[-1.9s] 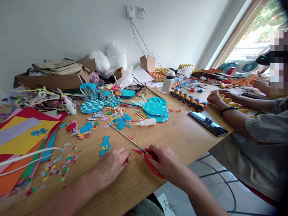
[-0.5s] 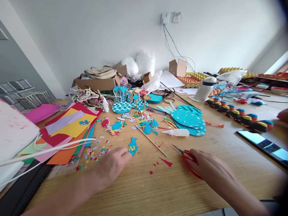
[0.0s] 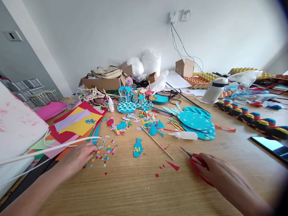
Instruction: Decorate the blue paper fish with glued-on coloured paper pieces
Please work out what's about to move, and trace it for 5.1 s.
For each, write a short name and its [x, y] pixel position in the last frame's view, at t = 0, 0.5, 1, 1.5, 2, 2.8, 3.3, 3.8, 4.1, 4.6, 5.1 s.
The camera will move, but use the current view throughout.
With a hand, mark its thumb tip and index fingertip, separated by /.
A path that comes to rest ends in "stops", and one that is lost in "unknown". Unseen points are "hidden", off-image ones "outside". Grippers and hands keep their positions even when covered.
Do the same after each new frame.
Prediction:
red-handled scissors: [196, 163] [195, 162] [195, 162] [190, 162] [180, 131] [187, 118] [184, 119] [188, 121] [194, 151] [203, 144] [199, 151]
green paper piece: hidden hidden hidden hidden hidden hidden hidden [156, 108] [166, 117] [184, 143] [181, 144]
left hand: [92, 153]/[97, 153] [93, 155]/[97, 156] [94, 151]/[98, 154] [114, 146]/[121, 146] [131, 122]/[137, 118] [143, 118]/[144, 115] [144, 111]/[144, 109] [155, 110]/[156, 109] [169, 123]/[167, 122] [189, 147]/[178, 139] [186, 147]/[177, 149]
right hand: [192, 160]/[198, 167] [191, 160]/[197, 167] [192, 160]/[198, 168] [188, 159]/[187, 162] [175, 127]/[175, 130] [184, 113]/[182, 117] [181, 115]/[180, 118] [181, 115]/[180, 119] [186, 142]/[188, 148] [188, 138]/[197, 138] [190, 146]/[197, 150]

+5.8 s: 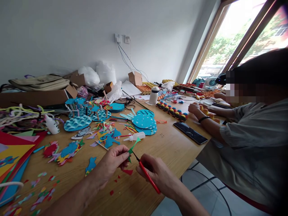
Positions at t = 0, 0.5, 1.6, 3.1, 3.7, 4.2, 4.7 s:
red-handled scissors: [144, 170] [145, 170] [144, 156] [142, 174] [147, 170] [138, 158] [139, 164]
green paper piece: [131, 151] [133, 153] [131, 155] [131, 150] [132, 154] [132, 164] [128, 156]
left hand: [132, 153]/[130, 156] [135, 155]/[133, 158] [134, 157]/[130, 160] [135, 153]/[133, 155] [137, 157]/[133, 160] [133, 169]/[133, 171] [131, 158]/[127, 162]
right hand: [138, 168]/[143, 172] [138, 168]/[144, 172] [136, 156]/[141, 153] [140, 169]/[143, 173] [141, 163]/[146, 169] [134, 163]/[136, 158] [133, 161]/[138, 162]

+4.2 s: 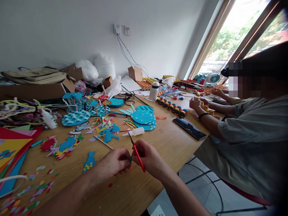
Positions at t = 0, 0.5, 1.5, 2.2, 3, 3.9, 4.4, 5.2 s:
red-handled scissors: [137, 152] [138, 158] [134, 174] [128, 179] [118, 159] [129, 173] [124, 178] [127, 179]
green paper piece: [130, 158] [126, 150] [124, 150] [115, 158] [109, 166] [104, 156] [106, 156] [111, 159]
left hand: [132, 163]/[132, 165] [129, 153]/[126, 156] [125, 153]/[126, 155] [117, 160]/[117, 165] [107, 168]/[108, 169] [105, 154]/[102, 159] [106, 155]/[104, 160] [111, 159]/[110, 162]
right hand: [133, 157]/[135, 152] [132, 155]/[137, 156] [128, 166]/[132, 172] [124, 175]/[127, 179] [113, 166]/[115, 159] [121, 169]/[127, 174] [118, 174]/[123, 178] [124, 175]/[127, 180]

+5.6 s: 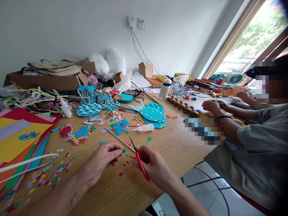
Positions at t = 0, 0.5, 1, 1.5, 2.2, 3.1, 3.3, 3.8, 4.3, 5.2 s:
red-handled scissors: [140, 159] [132, 150] [126, 154] [136, 169] [134, 171] [134, 152] [130, 153] [128, 151] [133, 164] [129, 168]
green paper piece: [124, 151] [125, 152] [123, 157] [121, 147] [122, 148] [123, 154] [122, 154] [122, 154] [117, 148] [117, 147]
left hand: [126, 151]/[124, 152] [128, 152]/[127, 156] [125, 157]/[125, 159] [123, 148]/[121, 151] [123, 149]/[122, 152] [127, 153]/[123, 157] [125, 153]/[122, 157] [125, 154]/[123, 157] [118, 148]/[117, 150] [119, 148]/[118, 149]
right hand: [134, 161]/[138, 161] [128, 155]/[131, 150] [126, 155]/[127, 153] [132, 165]/[135, 169] [132, 165]/[134, 169] [127, 157]/[131, 151] [124, 156]/[127, 151] [125, 154]/[126, 150] [128, 156]/[131, 160] [129, 164]/[132, 168]

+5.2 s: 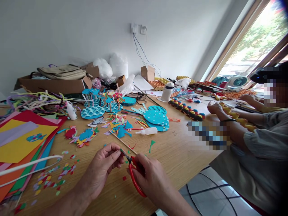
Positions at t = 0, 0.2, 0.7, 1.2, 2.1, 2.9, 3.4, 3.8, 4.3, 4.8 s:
red-handled scissors: [134, 172] [134, 171] [146, 163] [155, 153] [156, 148] stops
green paper piece: [121, 151] [122, 152] [121, 152] [116, 149] [115, 146] [112, 143] [107, 145] [105, 145] [102, 153] [102, 155]
left hand: [123, 151]/[122, 153] [123, 152]/[122, 154] [122, 151]/[121, 153] [117, 148]/[116, 151] [110, 150]/[117, 147] [111, 145]/[111, 150] [106, 147]/[106, 151] [100, 150]/[101, 153] [95, 156]/[100, 159] [92, 158]/[102, 158]
right hand: [133, 168]/[136, 172] [134, 169]/[137, 173] [146, 159]/[148, 161] [156, 150]/[157, 153] [116, 147]/[117, 148] [115, 144]/[114, 147] [112, 144]/[110, 147] [109, 147]/[107, 149] [106, 152]/[103, 154] [105, 152]/[102, 155]

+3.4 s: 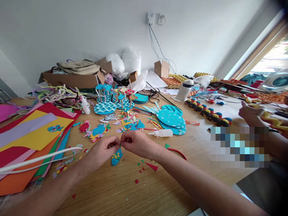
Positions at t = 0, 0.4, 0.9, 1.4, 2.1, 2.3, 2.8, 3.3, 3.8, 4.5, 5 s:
green paper piece: [120, 144] [118, 143] [113, 151] [113, 152] [114, 153] [114, 153] [114, 152] [116, 151] [118, 150] [119, 152] [119, 154]
left hand: [119, 146]/[119, 150] [112, 148]/[113, 151] [107, 153]/[111, 157] [104, 155]/[114, 156] [101, 156]/[113, 155] [103, 155]/[115, 155] [102, 155]/[114, 155] [101, 156]/[114, 155] [103, 155]/[114, 156] [100, 156]/[113, 156] [101, 157]/[114, 156]
right hand: [125, 144]/[123, 147] [121, 146]/[119, 148] [118, 150]/[115, 152] [116, 150]/[113, 152] [116, 151]/[115, 152] [116, 151]/[115, 152] [117, 151]/[116, 151] [120, 150]/[117, 151] [122, 149]/[119, 151] [122, 151]/[121, 153] [126, 151]/[122, 152]

